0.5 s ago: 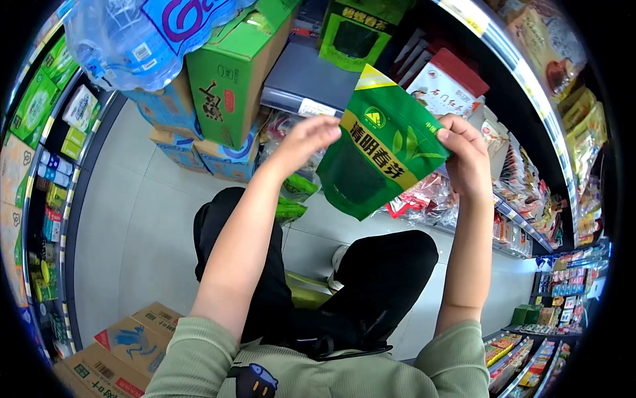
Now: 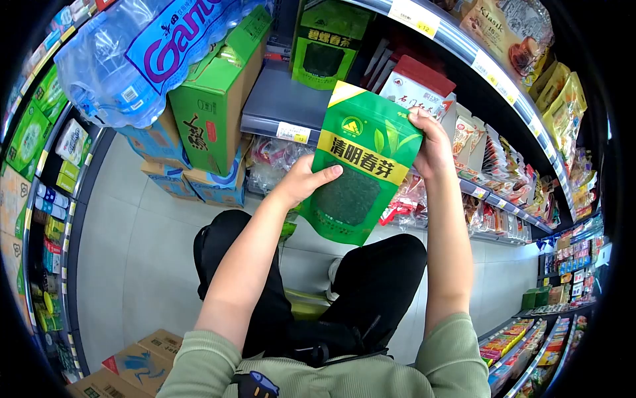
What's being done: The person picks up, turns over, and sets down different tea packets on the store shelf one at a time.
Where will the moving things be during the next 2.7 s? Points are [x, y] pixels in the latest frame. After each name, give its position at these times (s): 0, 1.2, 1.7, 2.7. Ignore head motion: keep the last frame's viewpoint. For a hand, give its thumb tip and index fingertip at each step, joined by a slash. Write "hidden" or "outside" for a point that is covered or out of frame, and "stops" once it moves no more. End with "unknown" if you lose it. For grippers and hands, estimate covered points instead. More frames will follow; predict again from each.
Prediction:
green tea packet with yellow band: [359, 164] [347, 136] [364, 131] [358, 135]
left hand: [341, 169]/[345, 162] [302, 120]/[302, 114] [122, 275]/[124, 128] [113, 265]/[111, 189]
right hand: [414, 113]/[408, 118] [355, 171]/[357, 154] [371, 163]/[372, 148] [366, 164]/[369, 150]

